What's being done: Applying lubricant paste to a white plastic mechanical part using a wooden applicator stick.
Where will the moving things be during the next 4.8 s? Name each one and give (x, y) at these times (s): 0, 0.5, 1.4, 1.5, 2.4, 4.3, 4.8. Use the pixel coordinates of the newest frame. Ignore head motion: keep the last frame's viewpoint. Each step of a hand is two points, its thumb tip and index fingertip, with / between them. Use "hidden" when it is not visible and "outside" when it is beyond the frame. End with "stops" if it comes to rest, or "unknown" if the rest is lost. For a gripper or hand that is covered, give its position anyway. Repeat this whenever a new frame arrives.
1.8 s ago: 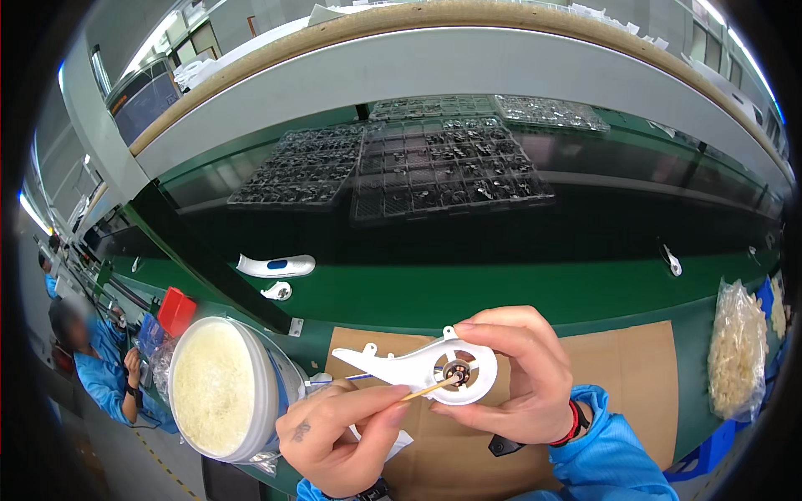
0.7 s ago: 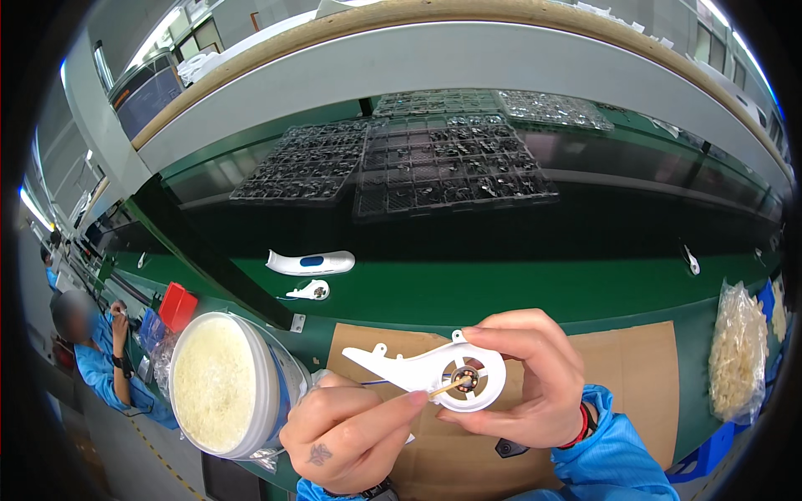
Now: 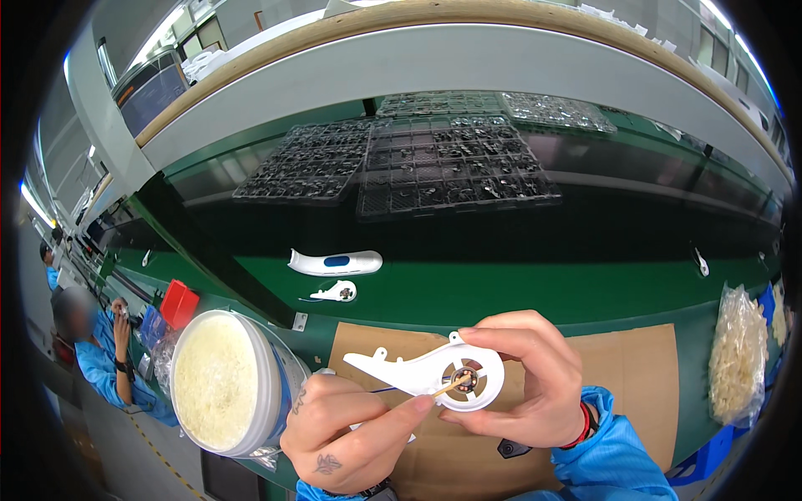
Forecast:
wooden applicator stick: (449, 387) (443, 393) (196, 378) (202, 377) (194, 343) (353, 362) (357, 366)
white plastic part with wire: (440, 373) (432, 379) (561, 300) (557, 295) (685, 302) stops
white plastic part with wire: (338, 292) (338, 292) (338, 292) (338, 292) (318, 284) hidden (309, 314)
left hand: (418, 400)/(419, 403) (406, 406)/(408, 413) (191, 384)/(187, 380) (195, 382)/(191, 380) (176, 353)/(177, 350) (327, 367)/(311, 364) (331, 378)/(316, 365)
right hand: (448, 405)/(463, 331) (440, 415)/(457, 337) (581, 300)/(586, 273) (571, 296)/(575, 269) (394, 301)/(399, 272) unknown

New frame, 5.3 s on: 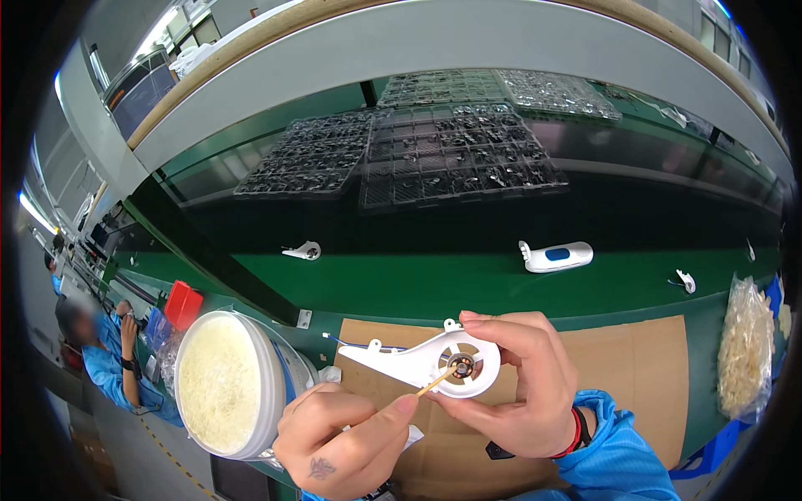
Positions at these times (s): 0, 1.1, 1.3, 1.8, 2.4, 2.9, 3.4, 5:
wooden applicator stick: (435, 382) (393, 380) (226, 383) (248, 406) (236, 397) (242, 392) (353, 378) (381, 386)
white plastic part with wire: hidden (432, 339) (449, 261) (491, 265) (629, 273) stops
white plastic part with wire: (305, 252) (305, 252) (305, 252) (305, 252) (305, 252) (358, 278) (303, 346) hidden
left hand: (406, 402)/(405, 403) (368, 399)/(365, 399) (206, 408)/(200, 401) (240, 412)/(237, 406) (227, 410)/(223, 404) (227, 408)/(216, 400) (314, 391)/(319, 388) (349, 404)/(331, 398)

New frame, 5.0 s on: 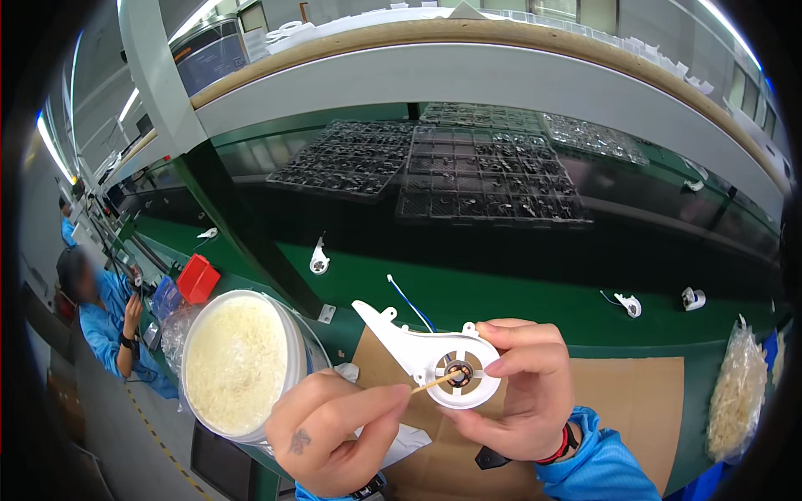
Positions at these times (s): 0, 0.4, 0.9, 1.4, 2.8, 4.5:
wooden applicator stick: (434, 382) (415, 390) (263, 387) (271, 382) (336, 391) (415, 380)
white plastic part with wire: hidden (436, 352) (534, 271) (544, 270) (663, 300) (663, 300)
white plastic part with wire: (320, 259) (320, 259) (320, 259) (320, 259) (412, 297) (466, 348)
left hand: (395, 398)/(386, 390) (380, 397)/(358, 389) (247, 387)/(241, 389) (263, 379)/(258, 381) (308, 398)/(295, 385) (389, 385)/(375, 373)

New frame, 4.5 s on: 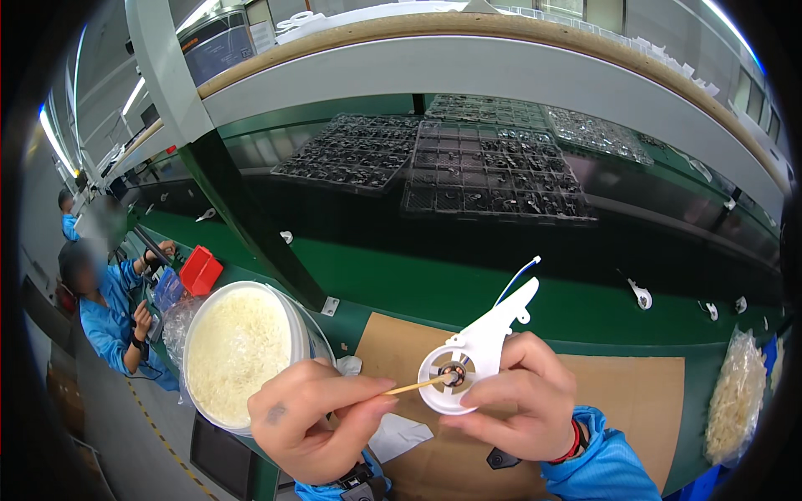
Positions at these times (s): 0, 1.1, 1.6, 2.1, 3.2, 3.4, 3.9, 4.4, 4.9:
wooden applicator stick: (416, 386) (269, 373) (246, 346) hidden hidden hidden (228, 330) (248, 328) (333, 352)
white plastic part with wire: (471, 354) (509, 281) (577, 295) stops
white plastic part with wire: (287, 237) (287, 237) (287, 237) (287, 237) (287, 237) (287, 237) (287, 237) (390, 268) (364, 310)
left hand: (389, 390)/(374, 378) (262, 375)/(257, 373) (225, 359)/(227, 360) (270, 320)/(274, 316) (222, 324)/(229, 319) (167, 360)/(178, 357) (206, 345)/(217, 352) (229, 336)/(237, 344) (296, 351)/(295, 359)
right hand: (444, 419)/(464, 394) (507, 276)/(510, 274) (492, 275)/(493, 274) outside outside (349, 392)/(343, 390) (399, 277)/(396, 259) (408, 281)/(412, 275) (378, 341)/(396, 287)

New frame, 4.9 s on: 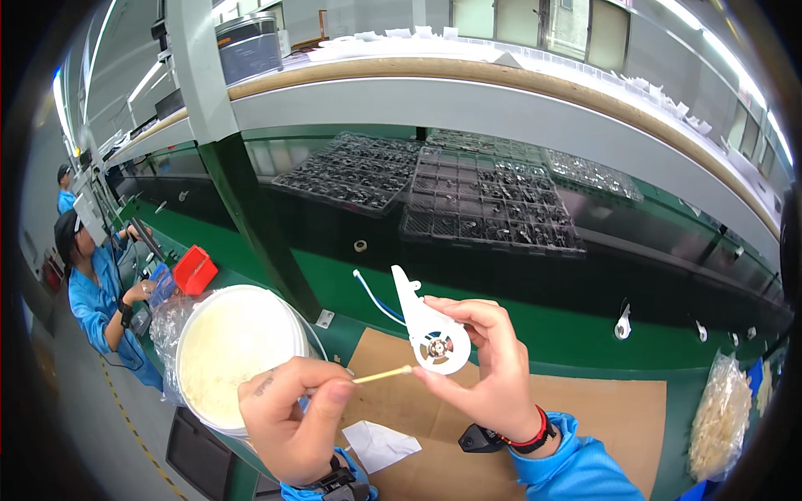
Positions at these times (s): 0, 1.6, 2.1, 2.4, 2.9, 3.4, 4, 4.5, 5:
wooden applicator stick: (381, 374) (419, 381) (415, 377) (413, 376) (408, 374) (410, 380) (319, 342) (319, 343) (338, 346)
white plastic part with wire: (430, 331) (431, 350) (428, 351) (426, 351) (421, 352) (418, 355) (455, 300) (443, 306) (443, 306)
white plastic part with wire: (356, 257) (356, 257) (356, 257) (356, 257) (356, 257) (356, 257) (356, 257) (356, 257) (376, 266)
left hand: (339, 372)/(334, 381) (396, 382)/(378, 385) (391, 379)/(375, 380) (387, 382)/(376, 375) (382, 381)/(371, 368) (387, 387)/(375, 376) (291, 353)/(285, 353) (295, 353)/(289, 353) (313, 361)/(306, 360)
right hand: (418, 364)/(446, 309) (412, 400)/(450, 336) unknown

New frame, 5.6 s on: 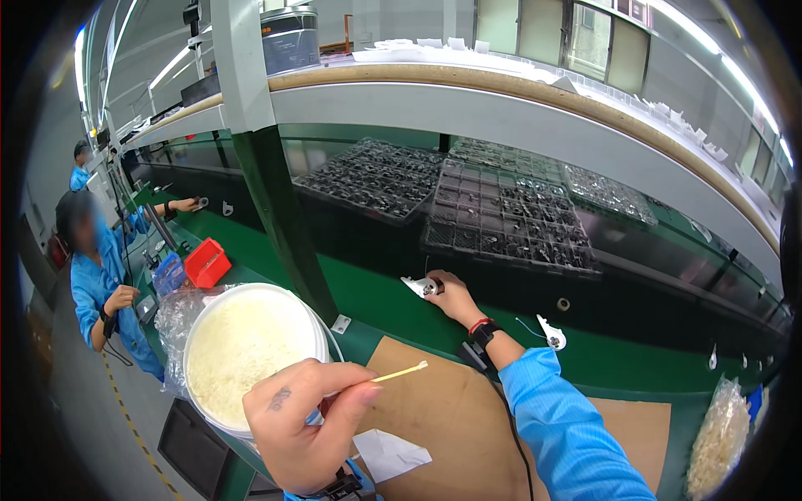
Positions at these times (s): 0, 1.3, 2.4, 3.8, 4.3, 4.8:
wooden applicator stick: (399, 373) (449, 377) (456, 381) (262, 369) (265, 368) (266, 363)
white plastic part with wire: (422, 287) (470, 345) hidden (438, 316) (459, 319) (475, 308)
left hand: (365, 388)/(357, 380) (419, 382)/(403, 385) (427, 387)/(414, 387) (255, 373)/(251, 372) (257, 371)/(253, 370) (258, 368)/(254, 365)
right hand: (428, 295)/(431, 277) (461, 404)/(487, 333) unknown

